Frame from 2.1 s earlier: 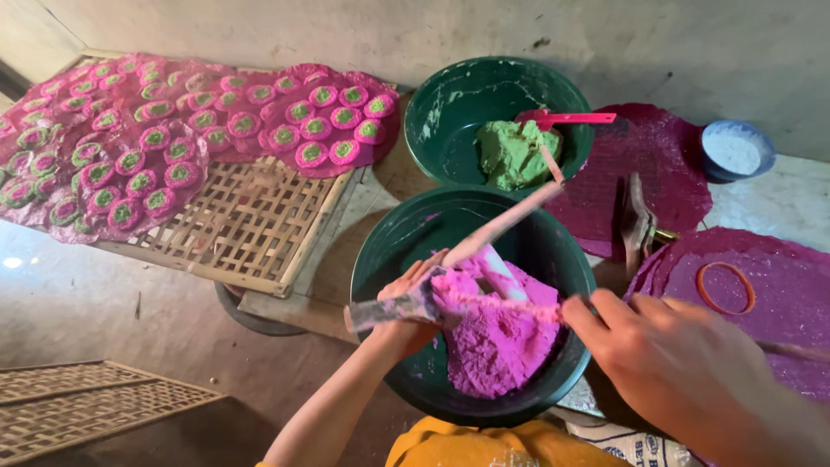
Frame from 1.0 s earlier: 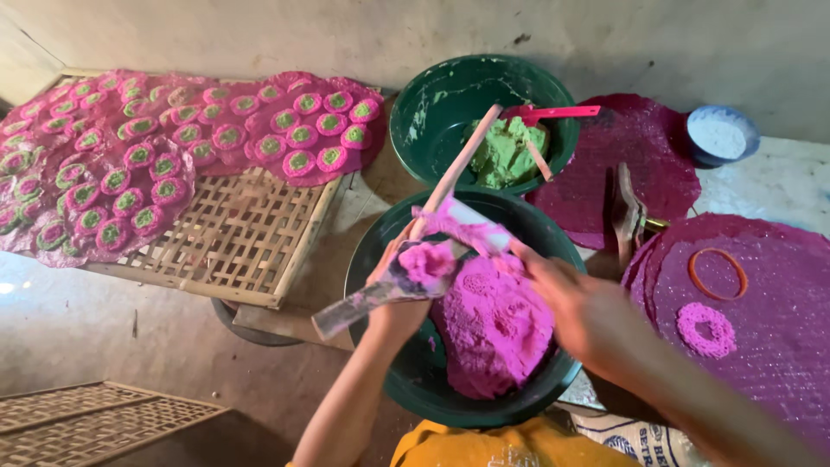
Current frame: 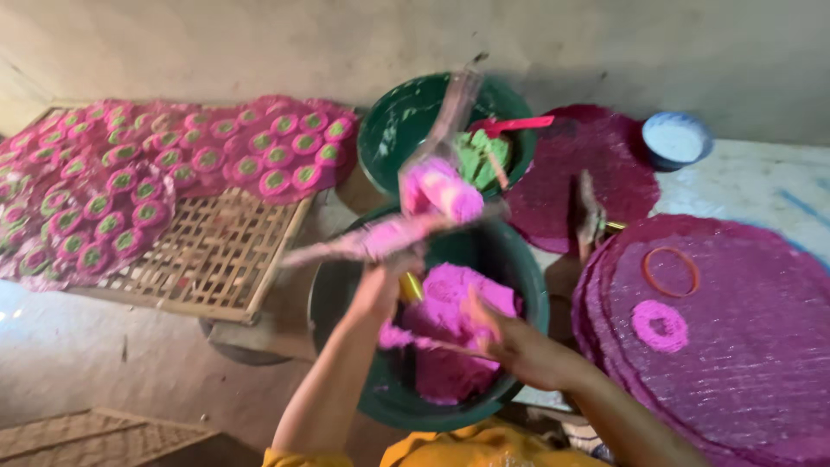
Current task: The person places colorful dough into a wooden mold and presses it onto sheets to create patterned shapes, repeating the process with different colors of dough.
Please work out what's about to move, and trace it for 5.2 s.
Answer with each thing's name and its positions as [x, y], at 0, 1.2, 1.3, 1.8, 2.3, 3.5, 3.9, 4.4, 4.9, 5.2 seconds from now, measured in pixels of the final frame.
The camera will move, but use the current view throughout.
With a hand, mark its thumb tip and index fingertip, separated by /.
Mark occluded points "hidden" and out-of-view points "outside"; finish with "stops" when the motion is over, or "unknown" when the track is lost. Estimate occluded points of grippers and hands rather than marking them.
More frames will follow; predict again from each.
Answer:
wooden dough press with brass barrel and plunger: [409, 227] [728, 342] [779, 346] outside [756, 329] [704, 275] [679, 280] outside outside [799, 295]
orange ring mold: [670, 272] [670, 272] [670, 272] [670, 272] [670, 272] [670, 272] [670, 272] [661, 304] [657, 269] [653, 274]
left hand: [417, 262]/[416, 245] [669, 351]/[684, 294] [612, 276]/[590, 236] [614, 337]/[599, 288] [661, 266]/[657, 242] [603, 206]/[616, 215] [584, 205]/[598, 216] [657, 327]/[658, 258] [655, 300]/[649, 244] [689, 215]/[711, 204]
right hand: [473, 340]/[465, 286] [817, 456]/[739, 384] outside/[757, 386] outside/[801, 391] outside/[744, 376] [753, 293]/[747, 335] [726, 303]/[715, 351] outside/[826, 331] outside outside/[780, 335]

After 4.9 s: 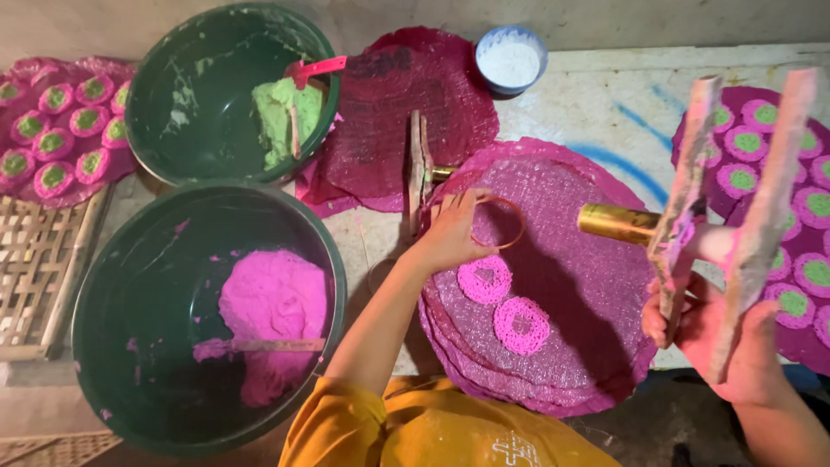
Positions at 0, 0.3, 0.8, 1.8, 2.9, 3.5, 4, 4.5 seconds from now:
wooden dough press with brass barrel and plunger: [711, 243] [613, 237] [510, 193] [545, 205] [725, 320] [745, 310] [743, 319] [737, 318]
orange ring mold: [495, 222] [496, 226] [496, 226] [496, 226] [496, 226] [496, 226] [377, 255] [380, 255]
pale cream ring mold: [386, 279] [386, 279] [386, 279] [386, 279] hidden hidden hidden [380, 309]
stack of round magenta mesh sheets: [539, 275] [539, 275] [539, 275] [539, 275] [523, 269] [538, 251] stops
left hand: [495, 255]/[488, 194] [485, 171]/[525, 148] [413, 123]/[430, 144] [448, 143]/[479, 153] [429, 200]/[430, 180] [423, 310]/[421, 279] [384, 286]/[372, 262] [381, 315]/[377, 311]
right hand: [785, 308]/[666, 291] [677, 274]/[602, 278] [548, 210]/[555, 253] [598, 218]/[607, 249] [739, 376]/[659, 343] [754, 380]/[683, 335] [751, 384]/[684, 346] [744, 382]/[683, 342]

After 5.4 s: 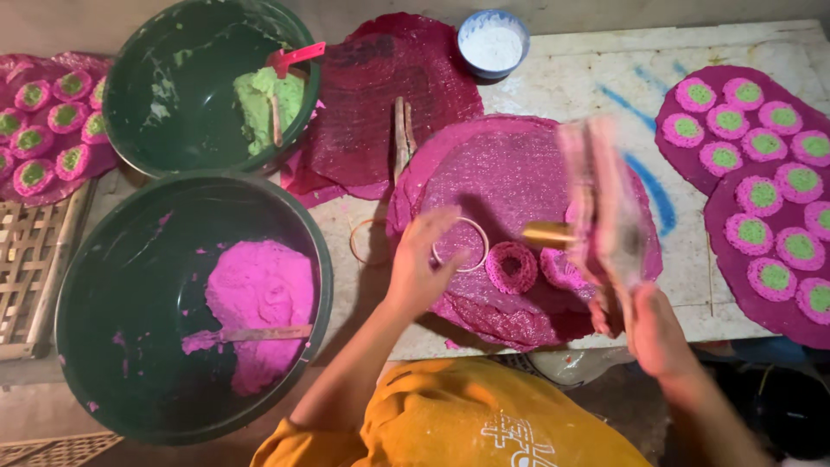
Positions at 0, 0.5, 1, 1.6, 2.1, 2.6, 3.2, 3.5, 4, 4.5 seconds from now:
wooden dough press with brass barrel and plunger: [600, 233] [473, 201] [499, 193] [533, 159] [626, 239] [614, 272] [401, 460] [235, 403] [228, 355] [207, 357]
pale cream ring mold: [460, 244] [466, 238] [466, 238] [466, 238] [469, 245] [472, 256] stops
left hand: [465, 253]/[457, 216] [377, 143]/[391, 167] [412, 144]/[422, 166] [448, 199]/[446, 189] [480, 274]/[486, 249] [496, 345]/[499, 266] [369, 460]/[413, 427] [234, 398]/[250, 374] [214, 411]/[243, 378] [200, 420]/[227, 383]
right hand: [650, 280]/[591, 290] [509, 205]/[520, 233] [532, 198]/[541, 209] [578, 180]/[575, 223] [655, 266]/[596, 317] [656, 330]/[583, 348] outside/[465, 462] [394, 433]/[376, 406] [244, 328]/[192, 300] [229, 389]/[178, 416]

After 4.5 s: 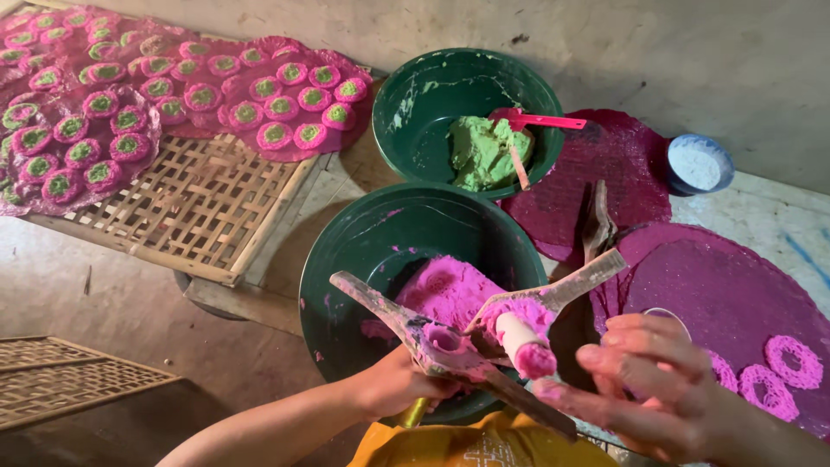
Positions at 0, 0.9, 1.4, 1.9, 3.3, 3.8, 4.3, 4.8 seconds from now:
wooden dough press with brass barrel and plunger: [467, 340] [439, 363] [435, 388] [427, 390] [383, 281] [389, 280] [402, 283] [459, 300]
thin bamboo skewer: hidden hidden hidden hidden hidden [605, 350] [644, 349] [642, 358]
left hand: [452, 394]/[481, 370] [441, 352]/[434, 305] [430, 367]/[419, 320] [420, 376]/[412, 337] [392, 316]/[426, 268] [398, 318]/[434, 268] [411, 337]/[450, 291] [492, 338]/[496, 322]
right hand: [582, 380]/[552, 387] [590, 359]/[549, 358] [590, 412]/[578, 391] [595, 404]/[600, 410] [560, 344]/[567, 340] [614, 361]/[602, 352] [683, 371]/[679, 366] [685, 358]/[688, 368]

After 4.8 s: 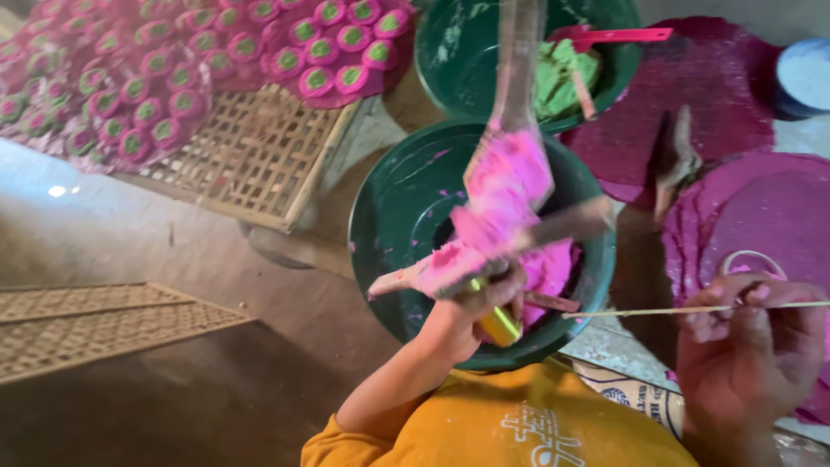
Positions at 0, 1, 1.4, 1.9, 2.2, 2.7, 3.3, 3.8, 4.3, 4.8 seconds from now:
wooden dough press with brass barrel and plunger: [480, 246] [567, 272] [535, 257] [541, 276] [533, 281] [523, 307] [522, 307] [525, 293] [525, 286] [534, 283]
thin bamboo skewer: [694, 310] [808, 352] outside [763, 314] [753, 315] [675, 403] [599, 393] [589, 377] [577, 369] [583, 357]
left hand: [514, 286]/[520, 270] [586, 311]/[600, 282] [544, 254]/[547, 215] [569, 317]/[578, 285] [567, 322]/[569, 289] [517, 291]/[502, 250] [514, 289]/[497, 247] [518, 280]/[506, 234] [516, 274]/[503, 229] [523, 271]/[517, 231]
right hand: [749, 310]/[753, 322] [801, 354]/[806, 357] outside [761, 313]/[781, 312] [760, 313]/[786, 303] [741, 404]/[737, 372] [596, 398]/[560, 363] [589, 378]/[552, 347] [588, 376]/[550, 341] [584, 361]/[562, 333]

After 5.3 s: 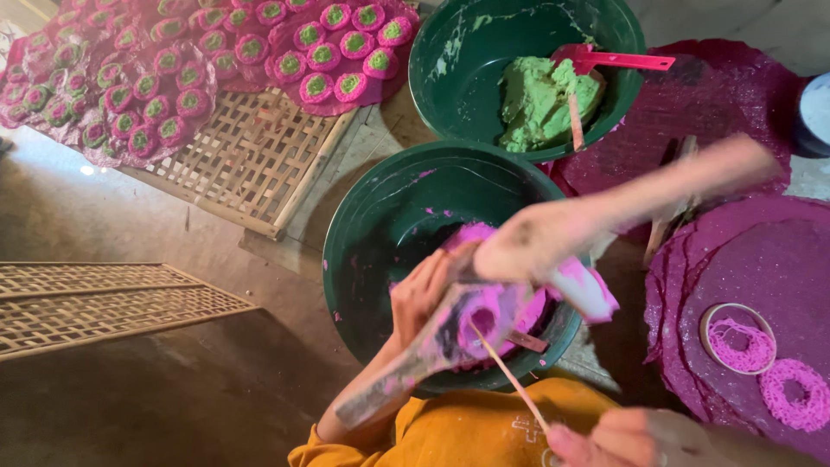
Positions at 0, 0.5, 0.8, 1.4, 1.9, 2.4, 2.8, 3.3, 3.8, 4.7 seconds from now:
wooden dough press with brass barrel and plunger: [493, 301] [496, 316] [497, 318] [499, 317] [503, 322] [501, 317] [498, 307] [497, 310] [498, 308] [506, 306]
thin bamboo skewer: [515, 383] [501, 374] [502, 372] [500, 370] [508, 381] [552, 412] [541, 400] [530, 391] [528, 391] [527, 411]
left hand: [481, 295]/[469, 243] [485, 294]/[476, 253] [490, 299]/[477, 251] [490, 300]/[479, 252] [491, 299]/[484, 254] [490, 295]/[478, 252] [499, 296]/[475, 243] [507, 298]/[480, 244] [508, 298]/[481, 239] [506, 319]/[492, 269]
right hand: [549, 448]/[545, 434] [533, 420]/[513, 392] [525, 411]/[510, 387] [523, 401]/[508, 384] [516, 390]/[508, 380] [524, 384]/[517, 354] [541, 396]/[532, 375] [536, 392]/[524, 374] [540, 403]/[523, 372] [510, 370]/[500, 346]

